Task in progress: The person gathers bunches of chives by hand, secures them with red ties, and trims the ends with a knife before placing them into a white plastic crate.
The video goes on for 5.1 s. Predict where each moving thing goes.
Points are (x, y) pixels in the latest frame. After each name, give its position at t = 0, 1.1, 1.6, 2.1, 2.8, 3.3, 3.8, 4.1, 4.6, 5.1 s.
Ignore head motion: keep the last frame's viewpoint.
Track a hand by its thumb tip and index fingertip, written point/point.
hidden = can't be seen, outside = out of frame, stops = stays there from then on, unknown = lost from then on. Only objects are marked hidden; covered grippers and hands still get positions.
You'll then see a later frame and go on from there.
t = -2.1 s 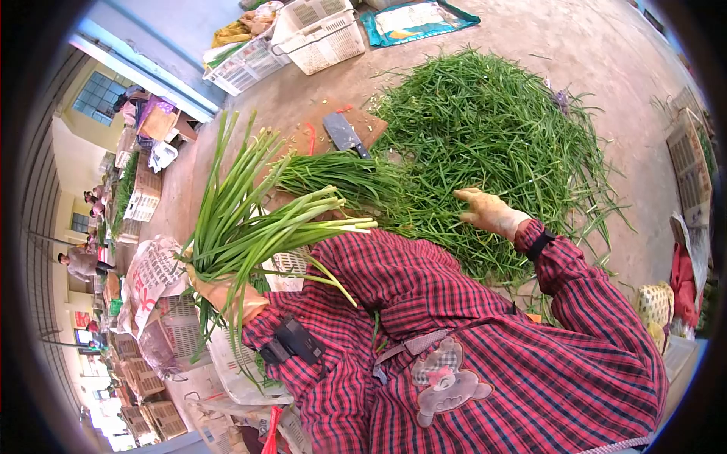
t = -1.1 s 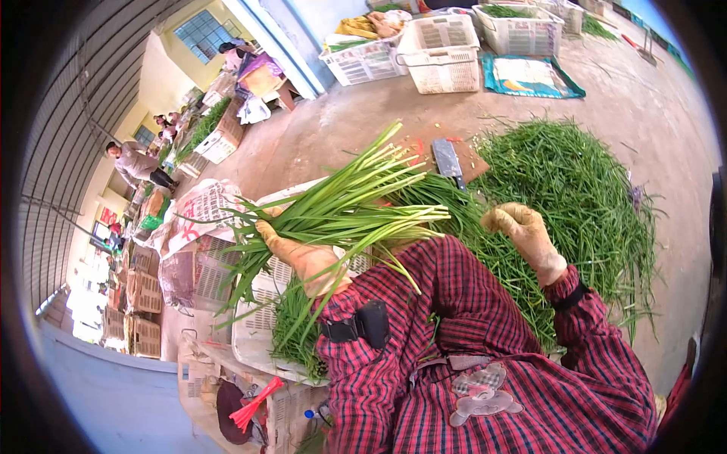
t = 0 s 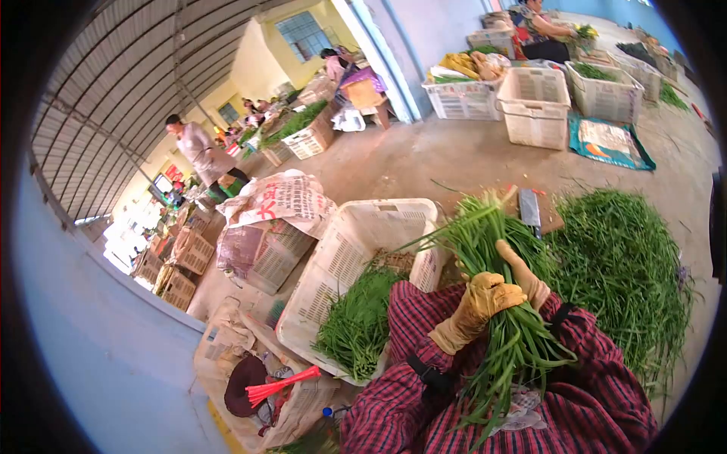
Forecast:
bunch of green chives: (502, 289) (534, 258) (523, 271) (484, 304) (480, 301) (482, 301) (483, 301) (484, 300) (483, 292) (485, 301)
left hand: (509, 304)/(514, 292) (484, 270)/(499, 258) (469, 256)/(490, 234) (457, 256)/(462, 234) (446, 268)/(468, 248) (448, 270)/(466, 250) (449, 272)/(468, 250) (452, 271)/(471, 243) (450, 269)/(458, 233) (452, 268)/(470, 238)
right hand: (499, 240)/(470, 253) (540, 266)/(527, 267) (524, 283)/(512, 274) (477, 309)/(484, 272) (453, 260)/(459, 249) (457, 258)/(463, 254) (459, 260)/(464, 260) (460, 265)/(464, 264) (520, 216)/(514, 217) (468, 271)/(475, 266)

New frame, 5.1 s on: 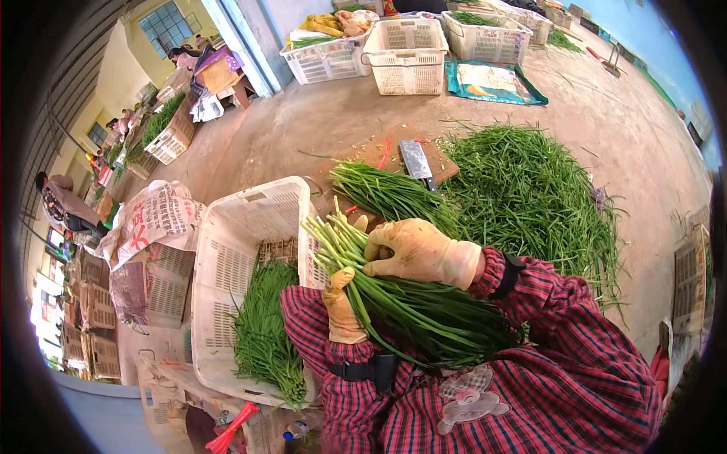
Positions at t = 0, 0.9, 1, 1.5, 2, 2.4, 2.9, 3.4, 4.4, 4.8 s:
bunch of green chives: (407, 301) (413, 293) (415, 288) (427, 299) (339, 185) (362, 162) (437, 184) (421, 200) (392, 180) (394, 184)
left hand: (350, 274)/(361, 222) (360, 260)/(375, 243) (363, 260)/(373, 243) (379, 269)/(384, 250) (191, 194)/(212, 200) (233, 152)/(251, 158) (381, 133)/(392, 152) (339, 219)/(339, 209) (340, 205)/(342, 201) (336, 212)/(338, 208)
right hand: (372, 269)/(378, 257) (319, 236)/(302, 234) (324, 243)/(312, 246) (350, 262)/(338, 264) (466, 198)/(465, 164) (499, 159)/(500, 136) (429, 194)/(432, 134) (429, 197)/(426, 182) (361, 177)/(361, 170) (364, 161)/(364, 161)

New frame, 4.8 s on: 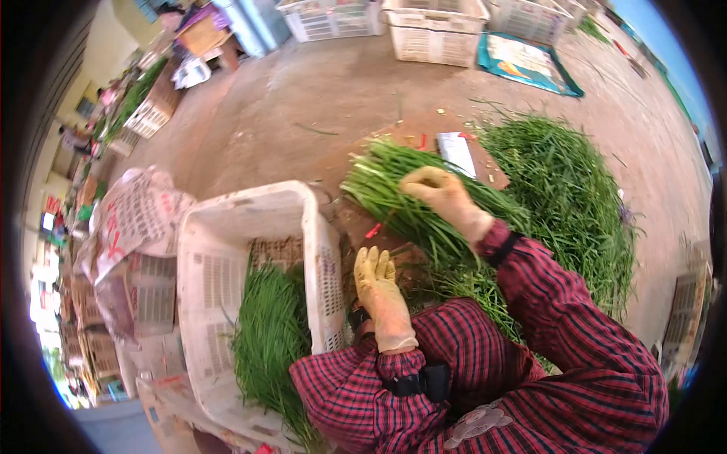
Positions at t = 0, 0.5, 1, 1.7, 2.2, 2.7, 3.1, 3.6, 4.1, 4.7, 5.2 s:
bunch of green chives: hidden hidden hidden (270, 401) (263, 424) (262, 442) outside outside (444, 428) (512, 348) (497, 351)
left hand: (362, 261)/(363, 247) (232, 413)/(222, 380) outside/(270, 451) outside stops
right hand: (410, 189)/(407, 187) (534, 329)/(533, 315) (431, 310)/(420, 294) (295, 416)/(311, 389) outside/(299, 429) outside outside outside (524, 431)/(502, 397) (555, 379)/(552, 327) (597, 306)/(589, 299)

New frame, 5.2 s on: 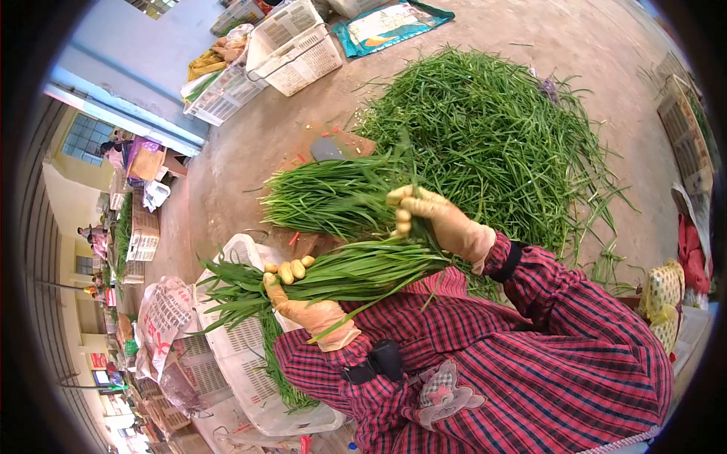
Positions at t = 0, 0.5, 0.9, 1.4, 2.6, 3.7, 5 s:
bunch of green chives: (329, 278) (326, 271) (327, 284) (317, 291) (261, 281) (279, 275) (284, 270)
left hand: (266, 276)/(271, 269) (249, 291)/(255, 285) (255, 301)/(256, 294) (253, 306)/(253, 298) (241, 263)/(256, 255) (213, 278)/(232, 269) (216, 321)/(223, 302)
right hand: (407, 200)/(393, 199) (430, 227)/(416, 207) (407, 230)/(400, 227) (401, 244)/(392, 239) (398, 238)/(392, 228) (373, 217)/(366, 208) (364, 265)/(367, 248)

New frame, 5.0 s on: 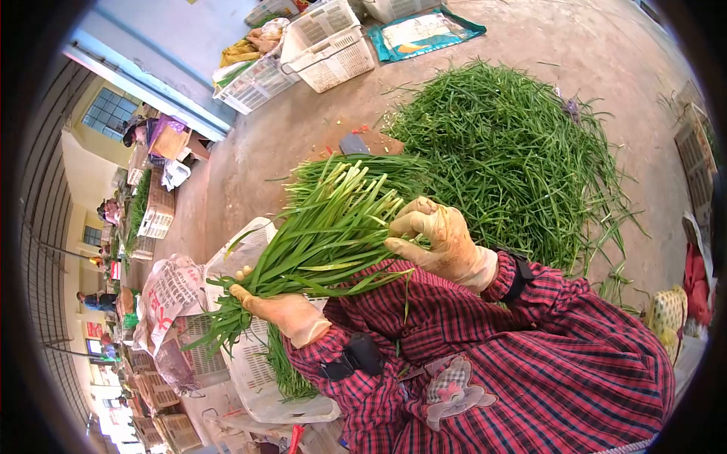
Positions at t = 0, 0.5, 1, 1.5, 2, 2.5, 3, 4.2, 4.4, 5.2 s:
bunch of green chives: (307, 250) (310, 251) (333, 255) (335, 248) (345, 249) (345, 254) (350, 252) (357, 256) stops
left hand: (234, 289)/(244, 271) (248, 288)/(259, 270) (262, 279)/(269, 270) (261, 282)/(270, 265) (265, 286)/(273, 269) (267, 280)/(277, 267) (267, 279)/(278, 267) (278, 279)/(288, 263) (281, 275)/(295, 258) (291, 267)/(306, 243)
right hand: (392, 243)/(397, 227) (368, 258)/(363, 241) (452, 205)/(447, 207) (417, 236)/(413, 225) (458, 195)/(455, 183) (425, 218)/(419, 216) (430, 234)/(424, 228) (433, 190)/(431, 189) (436, 185)/(436, 182) (426, 200)/(423, 199)

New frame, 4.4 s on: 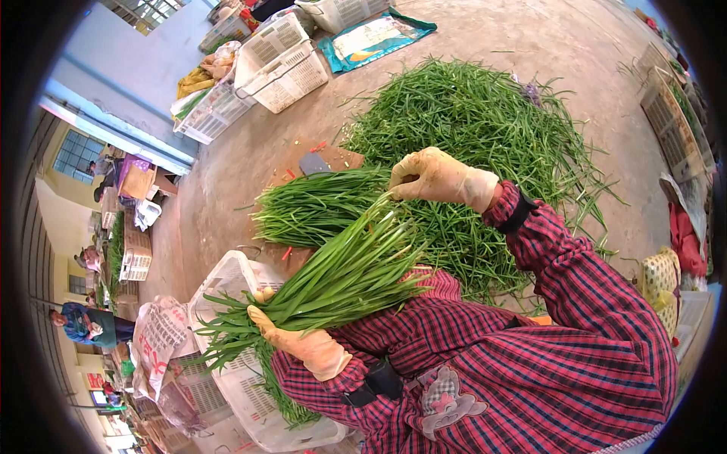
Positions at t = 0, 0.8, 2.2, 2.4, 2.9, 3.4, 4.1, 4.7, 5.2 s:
bunch of green chives: (327, 281) (327, 276) (304, 289) (301, 292) (297, 293) (286, 284) stops
left hand: (254, 313)/(265, 293) (262, 304)/(273, 277) (266, 315)/(250, 308) (263, 319)/(250, 313) (264, 321)/(247, 314) (263, 320)/(240, 317) (261, 324)/(239, 323) (236, 338)/(236, 319) (242, 340)/(245, 312)
right hand: (396, 197)/(396, 194) (388, 214)/(385, 213) (386, 237)/(366, 222) (385, 248)/(360, 237) (402, 212)/(381, 203) (387, 266)/(373, 255) (402, 281)/(386, 270) (401, 273)/(396, 273) (403, 271)/(399, 273)

